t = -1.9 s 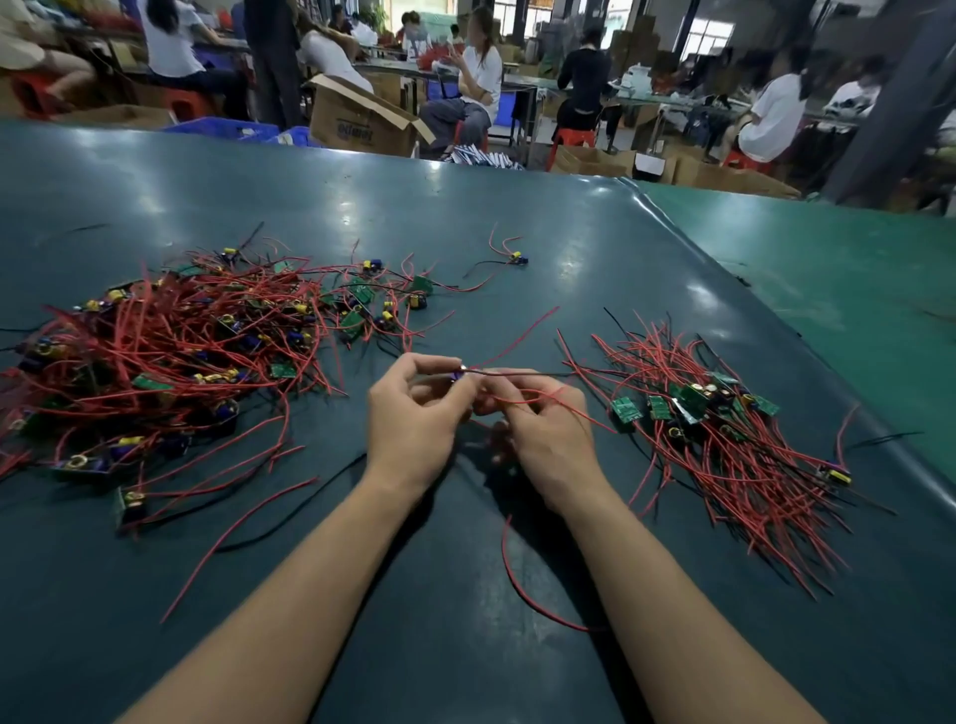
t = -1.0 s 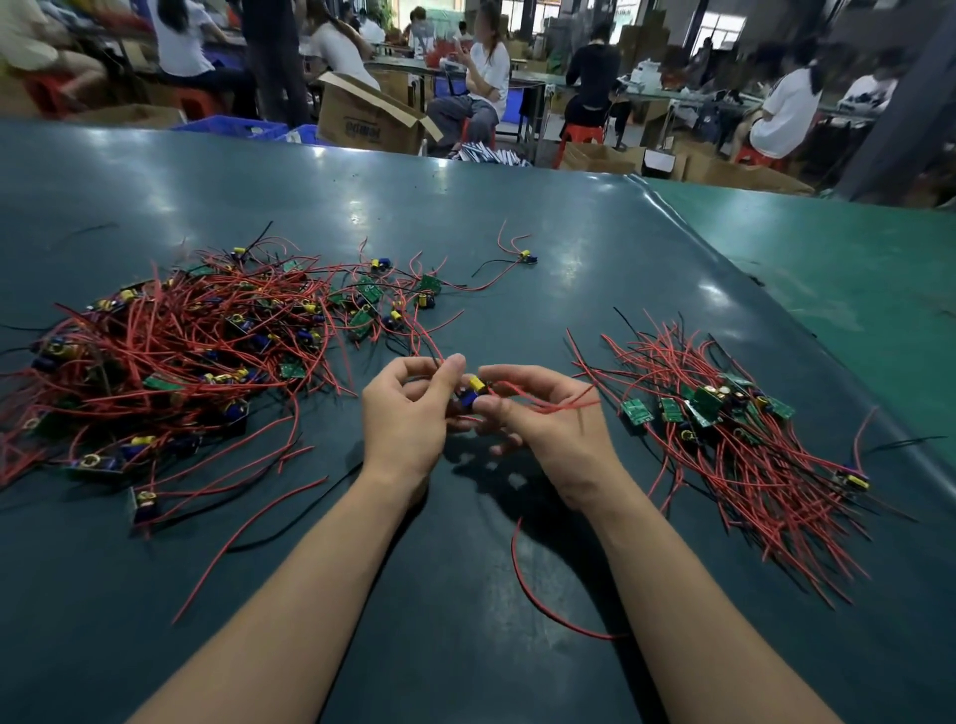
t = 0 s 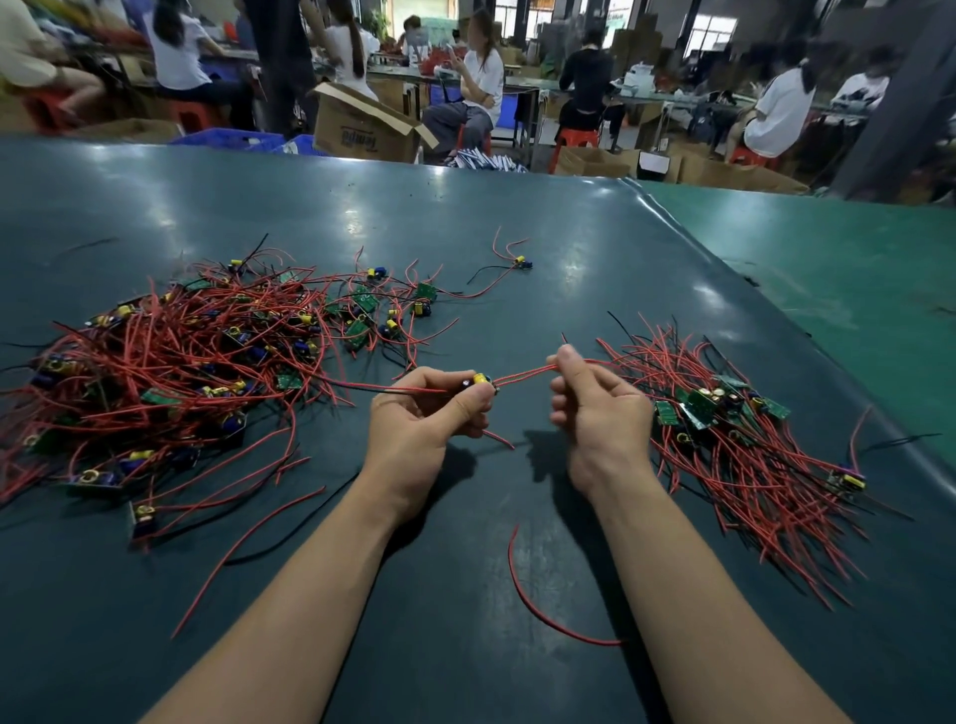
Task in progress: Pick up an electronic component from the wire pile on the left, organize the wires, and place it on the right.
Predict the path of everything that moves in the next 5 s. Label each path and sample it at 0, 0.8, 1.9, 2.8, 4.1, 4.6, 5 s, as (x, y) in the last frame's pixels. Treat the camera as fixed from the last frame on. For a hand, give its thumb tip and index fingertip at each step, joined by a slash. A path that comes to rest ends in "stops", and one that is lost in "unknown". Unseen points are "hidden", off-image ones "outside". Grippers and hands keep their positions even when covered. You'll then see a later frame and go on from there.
small circuit board with red and black wires: (478, 384) (491, 396) (425, 369) (496, 436) (713, 356) (731, 388) (731, 388)
left hand: (491, 395)/(481, 384) (501, 405)/(491, 398) (419, 350)/(418, 343) (515, 403)/(537, 441) (427, 369)/(442, 352) (444, 388)/(457, 398) (333, 331)/(323, 333)
right hand: (559, 350)/(548, 364) (589, 364)/(591, 332) (508, 405)/(517, 429) (567, 349)/(554, 359) (686, 335)/(672, 361) (558, 367)/(553, 379) (556, 371)/(548, 382)

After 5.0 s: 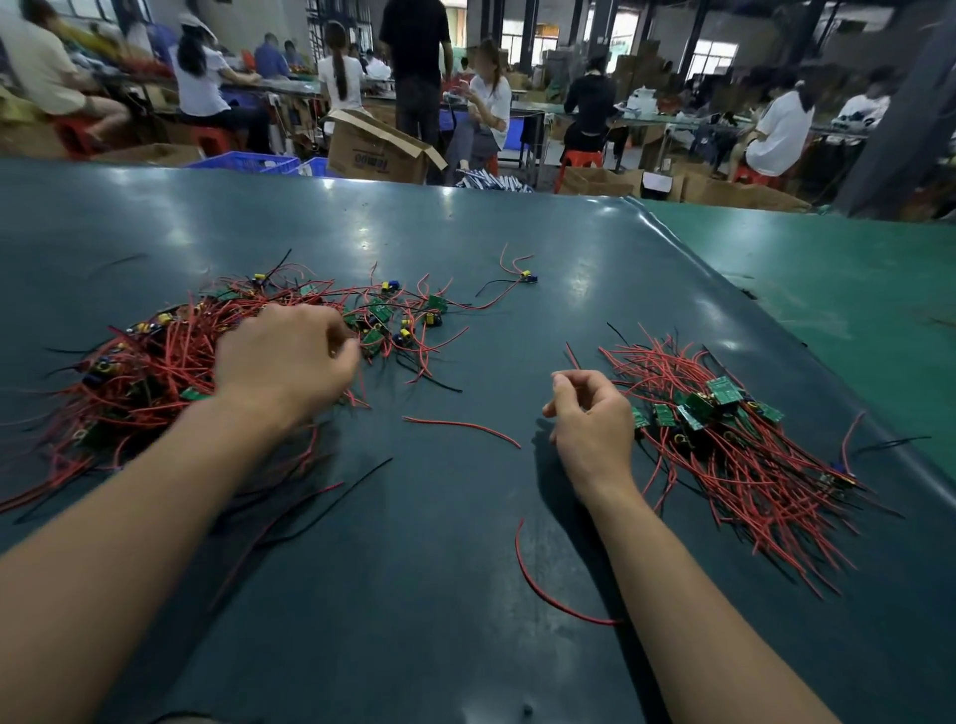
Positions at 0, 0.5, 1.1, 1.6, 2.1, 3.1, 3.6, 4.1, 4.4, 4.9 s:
small circuit board with red and black wires: hidden hidden (260, 291) (424, 277) (481, 381) (499, 398) (490, 388) (492, 380) (505, 389) (500, 385)
left hand: (354, 336)/(344, 338) (253, 406)/(236, 396) (282, 287)/(243, 288) (421, 282)/(411, 267) (485, 394)/(479, 366) (485, 381)/(474, 378) (490, 406)/(482, 372) (493, 395)/(483, 375) (500, 408)/(493, 387) (498, 401)/(496, 378)
right hand: (559, 375)/(551, 385) (556, 378)/(548, 390) (542, 376)/(533, 402) (517, 379)/(512, 394) (495, 377)/(489, 381) (530, 380)/(533, 367) (544, 378)/(539, 366) (502, 383)/(501, 369) (520, 373)/(514, 385) (526, 390)/(510, 377)

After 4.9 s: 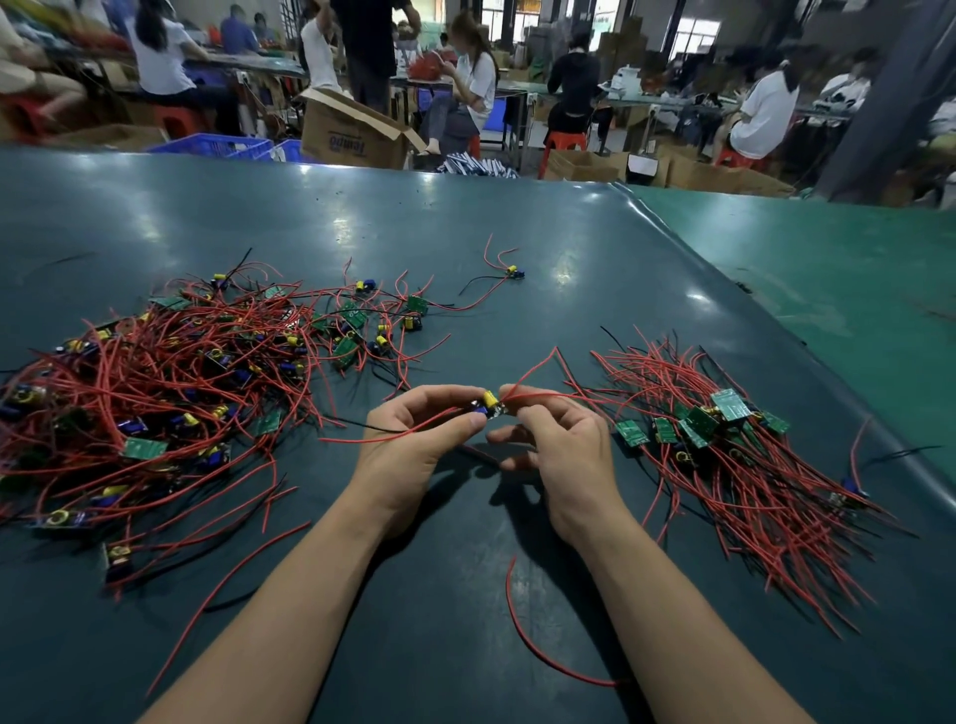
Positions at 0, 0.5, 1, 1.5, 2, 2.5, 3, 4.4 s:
small circuit board with red and black wires: (487, 405) (501, 417) (496, 413) (488, 412) (488, 414) (489, 415) (478, 403) (482, 452)
left hand: (485, 423)/(482, 397) (494, 436)/(494, 406) (488, 431)/(492, 402) (498, 430)/(497, 409) (501, 432)/(499, 412) (501, 434)/(499, 413) (484, 421)/(490, 404) (496, 417)/(513, 432)
right hand: (516, 408)/(498, 395) (523, 384)/(513, 406) (512, 383)/(511, 403) (541, 372)/(534, 394) (632, 363)/(599, 382) (514, 393)/(505, 407) (606, 369)/(597, 378) (504, 394)/(491, 410)

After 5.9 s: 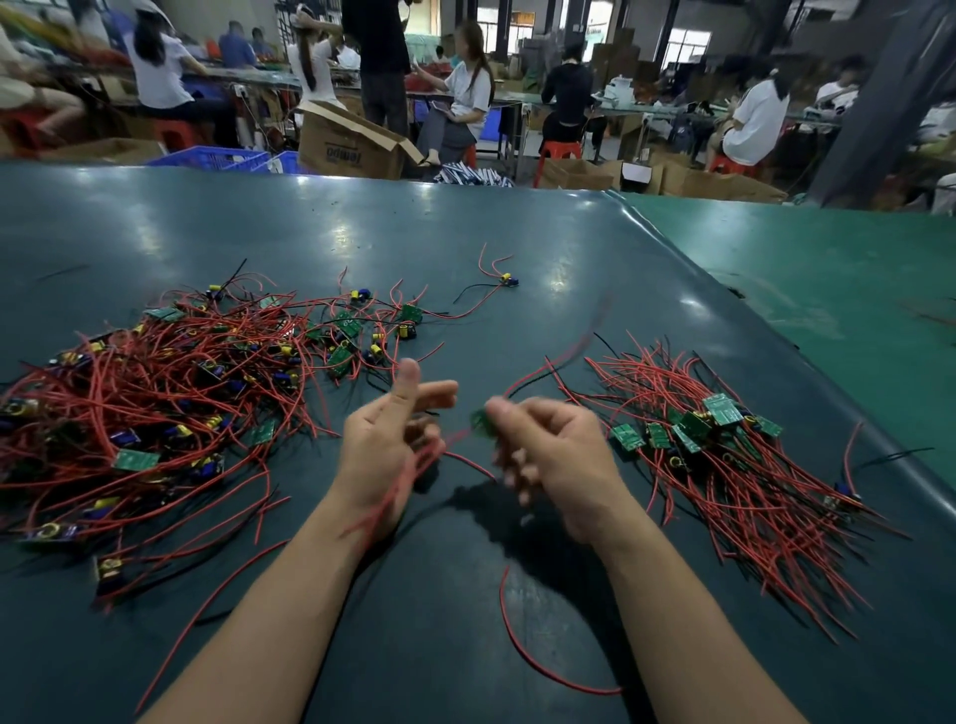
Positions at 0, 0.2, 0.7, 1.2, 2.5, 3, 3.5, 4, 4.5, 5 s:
small circuit board with red and black wires: (485, 422) (669, 374) (720, 419) stops
small circuit board with red and black wires: hidden hidden hidden hidden (206, 221) (500, 408) (500, 406) (487, 403) (483, 398) (476, 391)
left hand: (411, 365)/(455, 389) (361, 360)/(408, 383) (276, 363)/(275, 365) (249, 427)/(263, 423) (230, 228)/(196, 201) (502, 421)/(486, 413) (477, 394)/(494, 400) (490, 415)/(483, 400) stops
right hand: (488, 403)/(497, 435) (643, 357)/(624, 382) (549, 397)/(533, 417) (528, 407)/(517, 424) (520, 410)/(509, 429) (519, 395)/(508, 395) (519, 396)/(521, 396) (509, 400)/(494, 406) (537, 380)/(527, 387) (587, 362)/(557, 374)

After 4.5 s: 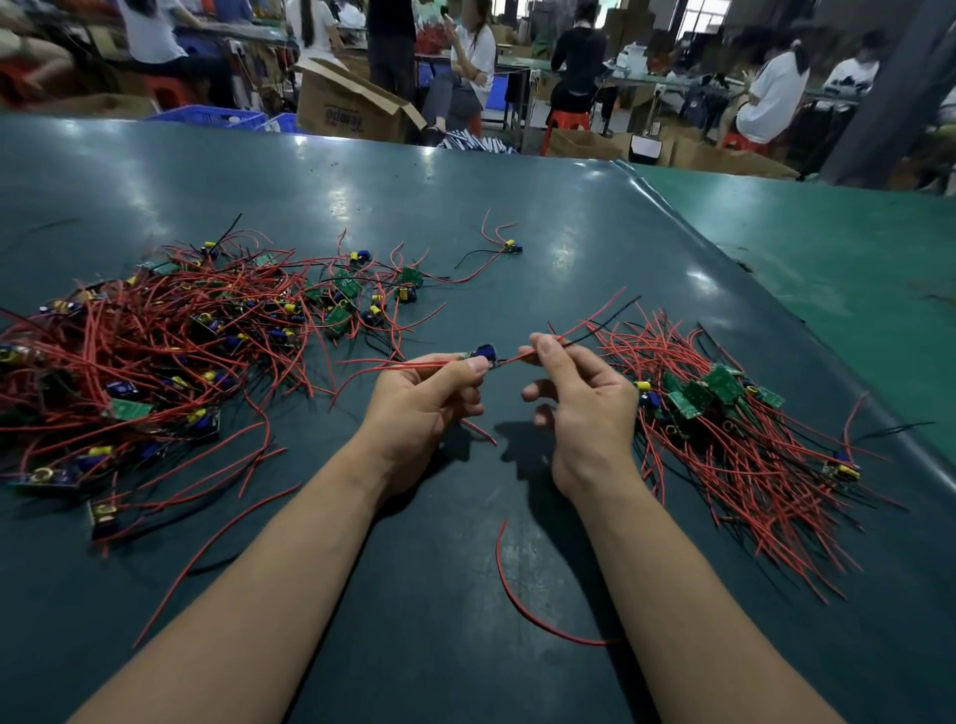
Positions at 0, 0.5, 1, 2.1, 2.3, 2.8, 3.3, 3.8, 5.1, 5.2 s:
small circuit board with red and black wires: (482, 357) (476, 349) (485, 359) (448, 353) (473, 365) (482, 384) (469, 403) (478, 382) (670, 381) (670, 381)
left hand: (482, 366)/(485, 366) (489, 367)/(484, 363) (490, 375)/(485, 379) (477, 358)/(434, 345) (498, 382)/(470, 352) (507, 398)/(481, 378) (506, 417)/(480, 399) (498, 398)/(487, 371) (417, 359)/(413, 368) (419, 364)/(415, 369)
right hand: (539, 340)/(529, 346) (590, 324)/(559, 337) (607, 338)/(601, 344) (494, 363)/(485, 355) (499, 356)/(487, 359) (595, 337)/(576, 347) (599, 343)/(581, 360) (548, 336)/(541, 361) (588, 362)/(584, 392) (588, 363)/(574, 375)

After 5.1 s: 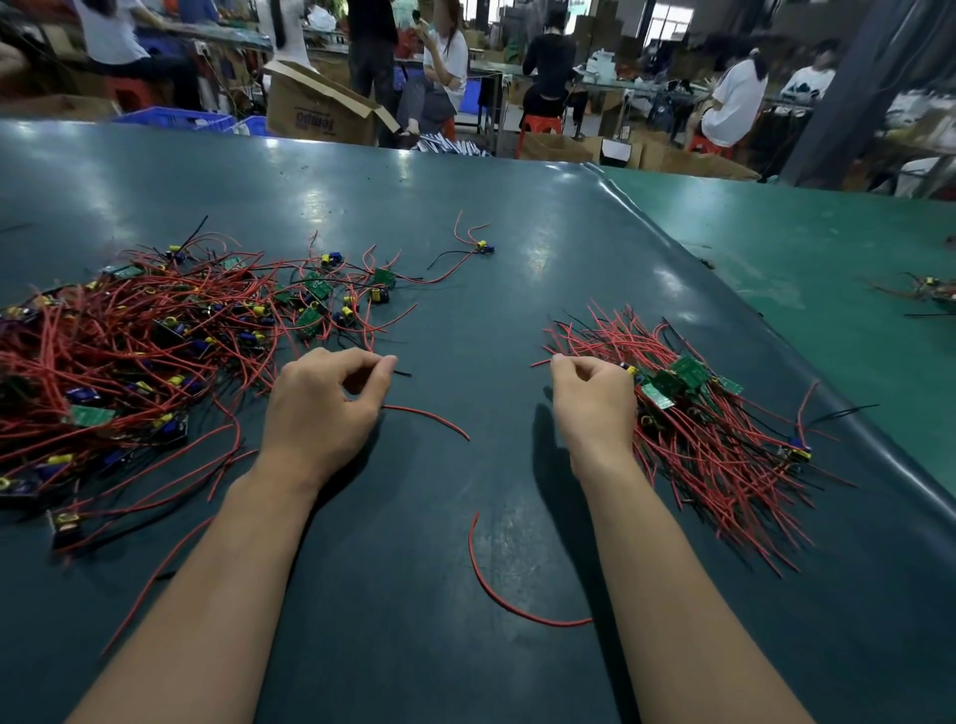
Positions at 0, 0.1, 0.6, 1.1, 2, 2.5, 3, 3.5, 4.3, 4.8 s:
small circuit board with red and black wires: hidden hidden hidden hidden hidden hidden (225, 262) (427, 247) (485, 368) (473, 366)
left hand: (389, 358)/(386, 366) (391, 363)/(388, 368) (277, 296)/(264, 299) (178, 384)/(180, 380) (180, 384)/(186, 374) (145, 388)/(167, 390) (223, 265)/(179, 252) (432, 254)/(426, 248) (467, 369)/(474, 368) (467, 368)/(472, 366)
right hand: (557, 357)/(553, 386) (557, 358)/(544, 370) (489, 373)/(484, 371) (495, 375)/(488, 384) (494, 377)/(485, 395) (493, 375)/(487, 396) (493, 374)/(486, 398) (476, 352)/(466, 361) (489, 356)/(488, 350) (573, 331)/(569, 342)

